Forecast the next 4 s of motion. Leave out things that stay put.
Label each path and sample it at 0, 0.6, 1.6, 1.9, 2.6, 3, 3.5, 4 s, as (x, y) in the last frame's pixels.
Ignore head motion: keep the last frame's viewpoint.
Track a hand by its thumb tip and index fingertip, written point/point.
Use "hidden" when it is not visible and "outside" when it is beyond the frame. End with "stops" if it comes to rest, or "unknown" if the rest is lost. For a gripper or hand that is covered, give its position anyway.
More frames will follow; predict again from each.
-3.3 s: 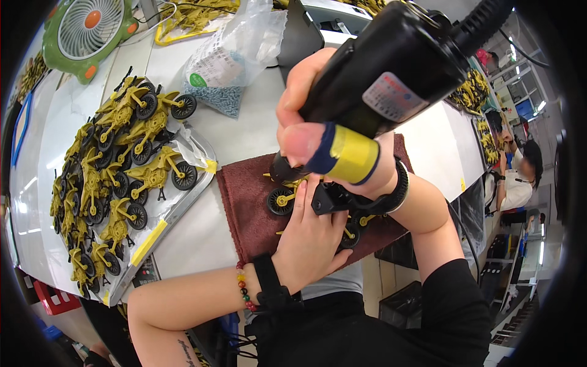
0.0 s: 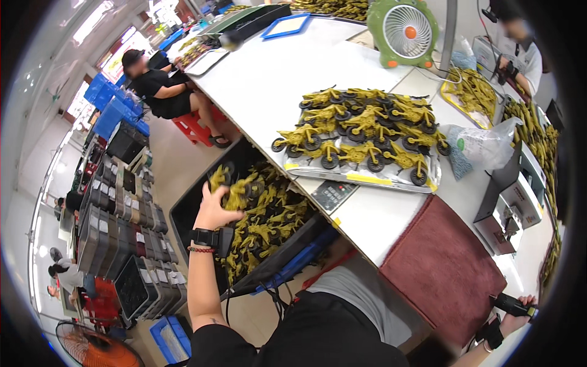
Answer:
left hand: (242, 216)/(227, 190) (307, 162)/(295, 116) (314, 139)/(317, 102) (315, 137)/(321, 103) (310, 169)/(325, 121) (306, 169)/(320, 129) (302, 156)/(308, 127) (293, 141)/(299, 112)

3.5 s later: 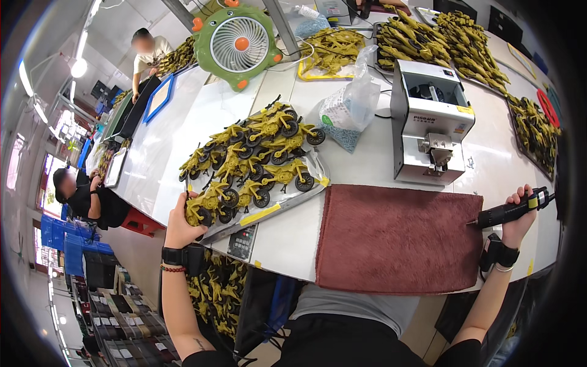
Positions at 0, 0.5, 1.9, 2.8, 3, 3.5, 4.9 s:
black electric screwdriver: (510, 211) (513, 217) (508, 207) (508, 208) (506, 208) (508, 209) (532, 217)
yellow toy motorcycle: hidden hidden (462, 215) (462, 215) (462, 215) (462, 215) (443, 213)
yellow toy motorcycle: hidden hidden (466, 212) (466, 212) (469, 206) (445, 255) (439, 257)
yellow toy motorcycle: hidden hidden (361, 208) (372, 201) stops
yellow toy motorcycle: hidden hidden (387, 225) (387, 249) stops
left hand: (205, 224)/(195, 198) (192, 216)/(184, 188) (372, 223)/(371, 197) (447, 265)/(461, 228) (462, 248)/(472, 225) (420, 274)/(430, 260) (431, 229)/(433, 213)
right hand: (528, 190)/(525, 185) (531, 198)/(528, 193) (527, 187)/(522, 185) (526, 187)/(521, 185) (524, 187)/(519, 185) (526, 187)/(520, 185) (539, 206)/(543, 188)

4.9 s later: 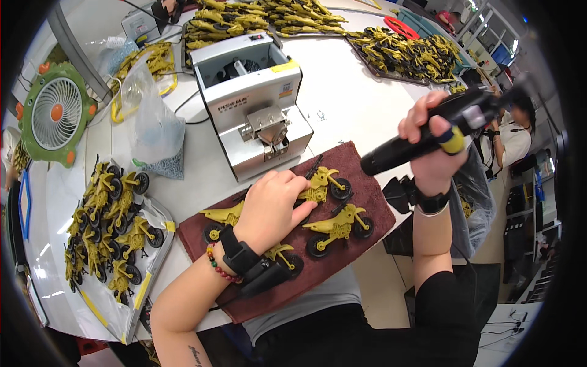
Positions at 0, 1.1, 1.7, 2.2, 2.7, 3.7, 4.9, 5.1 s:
black electric screwdriver: (429, 135) (457, 196) (454, 192) (368, 89) (313, 86) (300, 87) (384, 160) (393, 155)
yellow toy motorcycle: (310, 190) (336, 185) (325, 181) (310, 188) (305, 192) hidden (306, 189) (307, 189)
left hand: (310, 204)/(303, 189) (319, 209)/(337, 183) (307, 218)/(317, 188) (310, 208)/(306, 198) (309, 203)/(302, 187) unknown
right hand: (434, 120)/(429, 99) (471, 197)/(468, 172) (482, 198)/(475, 163) (383, 19)/(372, 7) (307, 28)/(306, 14) (277, 41)/(276, 23) (354, 176)/(366, 140) (388, 172)/(393, 126)

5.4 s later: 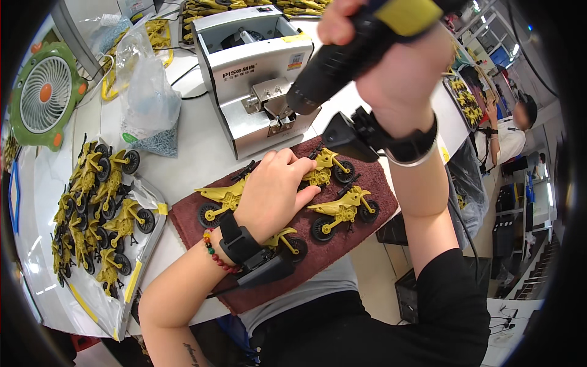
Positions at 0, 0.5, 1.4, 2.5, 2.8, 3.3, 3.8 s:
black electric screwdriver: (362, 48) (378, 61) (410, 107) (323, 50) (428, 101) (430, 138) (425, 140)
right hand: outside (363, 31)/(351, 17) (386, 105)/(391, 82) outside (436, 94)/(423, 64) (431, 137)/(428, 113) (423, 146)/(426, 115)

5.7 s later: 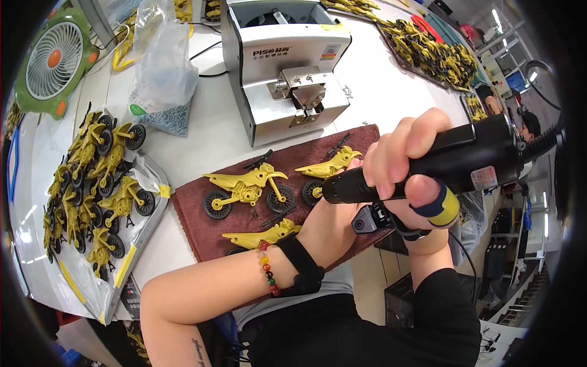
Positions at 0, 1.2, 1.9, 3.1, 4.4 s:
black electric screwdriver: (427, 163) (401, 43) (421, 118) (456, 124) (389, 123)
left hand: (369, 215)/(385, 189) (359, 223)/(368, 174) (356, 220)/(364, 176) (358, 221)/(369, 176) (357, 133)/(368, 92)
right hand: (422, 187)/(420, 141) outside (389, 132)/(397, 87) (473, 102)/(464, 82) (295, 270)/(254, 261)

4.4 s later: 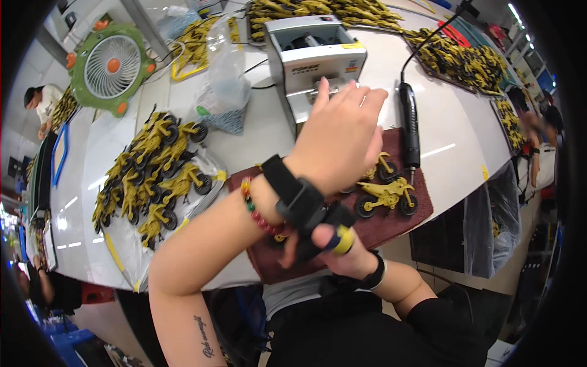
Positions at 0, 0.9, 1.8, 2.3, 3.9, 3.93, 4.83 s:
black electric screwdriver: (409, 124) (409, 124) (409, 124) (409, 124) (476, 110) (477, 111) (449, 111)
yellow toy motorcycle: (285, 176) (285, 176) (285, 176) (285, 176) (297, 178) (298, 178) (291, 175)
left hand: (374, 130)/(381, 96) (338, 155)/(333, 151) (355, 185)/(338, 182) (300, 182)/(290, 180) (288, 194)/(291, 172) (289, 193)/(291, 172) (278, 190)/(279, 169)
right hand: (317, 231)/(287, 227) (292, 262)/(272, 268) (313, 262)/(313, 232) (421, 126)/(433, 102) (459, 122)/(457, 85) (460, 123)/(458, 86) (429, 130)/(433, 95)

